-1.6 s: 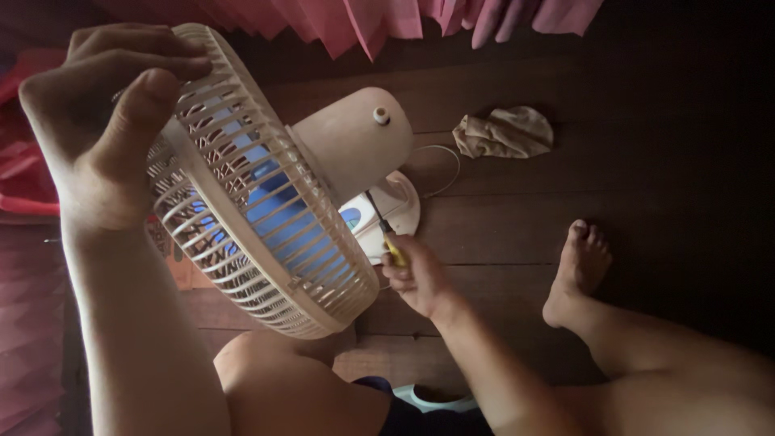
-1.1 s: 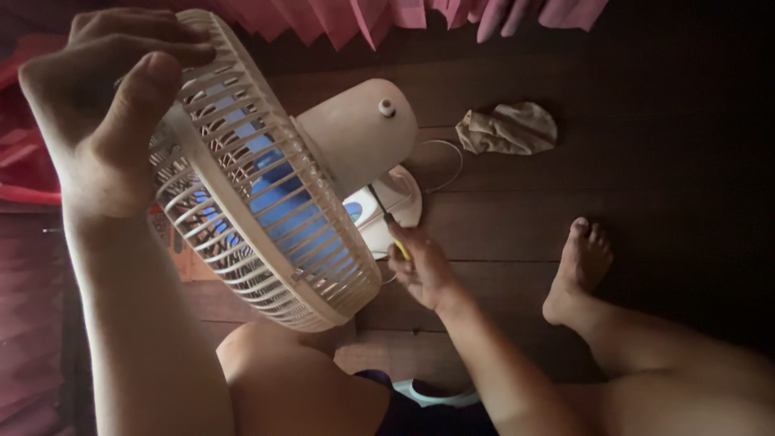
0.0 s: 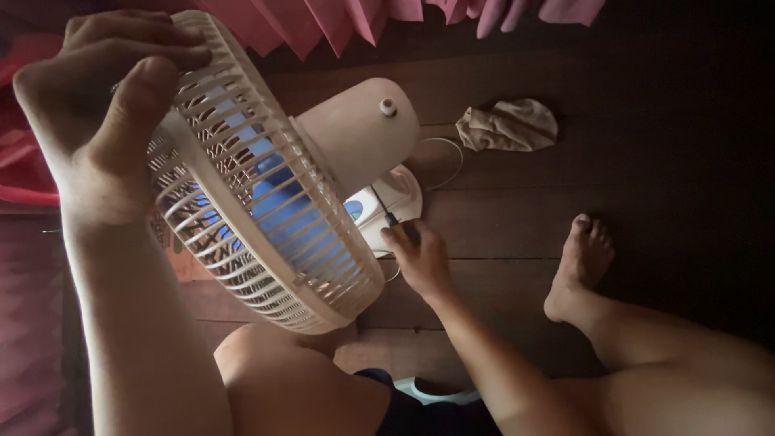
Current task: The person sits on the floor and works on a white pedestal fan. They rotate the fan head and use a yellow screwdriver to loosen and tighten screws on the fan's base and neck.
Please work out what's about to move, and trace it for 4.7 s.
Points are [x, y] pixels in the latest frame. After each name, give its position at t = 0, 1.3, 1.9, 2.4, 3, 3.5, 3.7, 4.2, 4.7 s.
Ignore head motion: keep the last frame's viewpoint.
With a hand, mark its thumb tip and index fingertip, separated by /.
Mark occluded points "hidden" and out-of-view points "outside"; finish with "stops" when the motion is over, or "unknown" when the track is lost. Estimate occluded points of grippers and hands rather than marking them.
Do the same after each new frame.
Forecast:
left hand: [167, 88]/[191, 60] [171, 88]/[197, 57] [166, 84]/[191, 55] [163, 85]/[191, 55] [155, 85]/[191, 57] [149, 75]/[193, 52] [147, 75]/[190, 53] [136, 80]/[177, 54] [133, 76]/[173, 53]
right hand: [383, 231]/[388, 243] [403, 213]/[387, 234] [390, 225]/[384, 236] [391, 220]/[389, 231] [384, 225]/[394, 223] [387, 227]/[393, 225] [388, 228]/[395, 224] [383, 229]/[391, 232] [382, 229]/[390, 229]

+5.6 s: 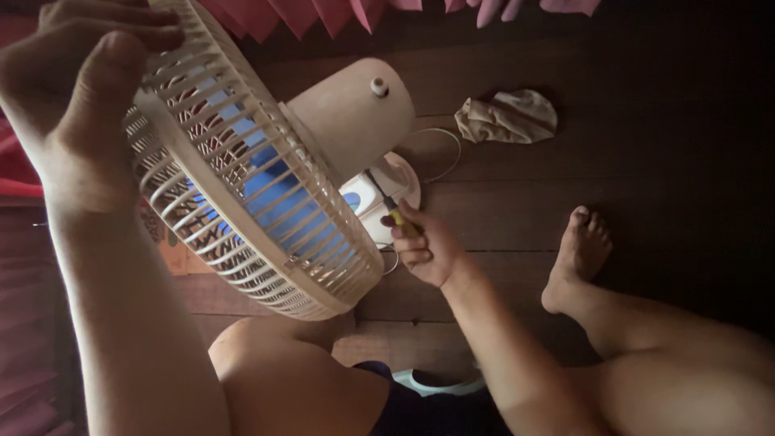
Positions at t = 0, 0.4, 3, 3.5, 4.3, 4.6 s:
white pedestal fan: [283, 167] [280, 172] hidden hidden [363, 190] [353, 200]
yellow screwdriver: [395, 212] [392, 214] [381, 313] [489, 275] [493, 310] [493, 310]
right hand: [402, 205]/[388, 226] [387, 216]/[393, 226] [397, 292]/[387, 279] [484, 271]/[490, 269] [454, 288]/[462, 282] [450, 290]/[456, 285]

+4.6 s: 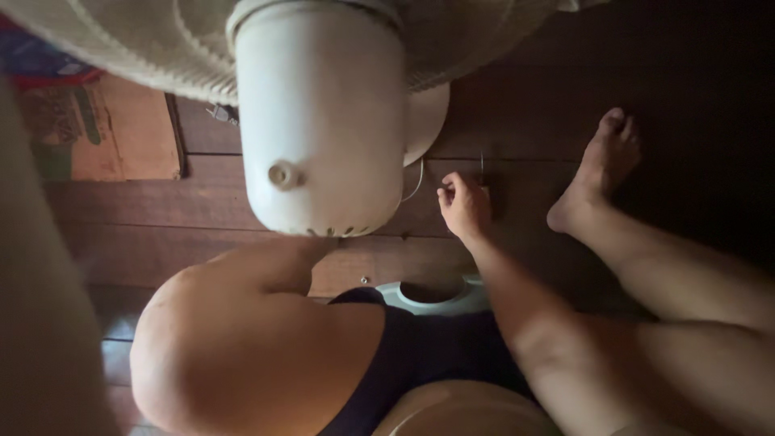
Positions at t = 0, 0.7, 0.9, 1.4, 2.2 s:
white pedestal fan: [323, 67] [145, 89] [173, 105] [233, 113] [252, 64]
left hand: [313, 159]/[293, 155] [284, 175]/[266, 172] [291, 176]/[269, 171] [332, 187]/[303, 179] [272, 87]/[175, 5]
right hand: [440, 189]/[446, 184] [438, 196]/[443, 191] [421, 208]/[422, 201] [374, 287]/[376, 285] [343, 159]/[327, 160]

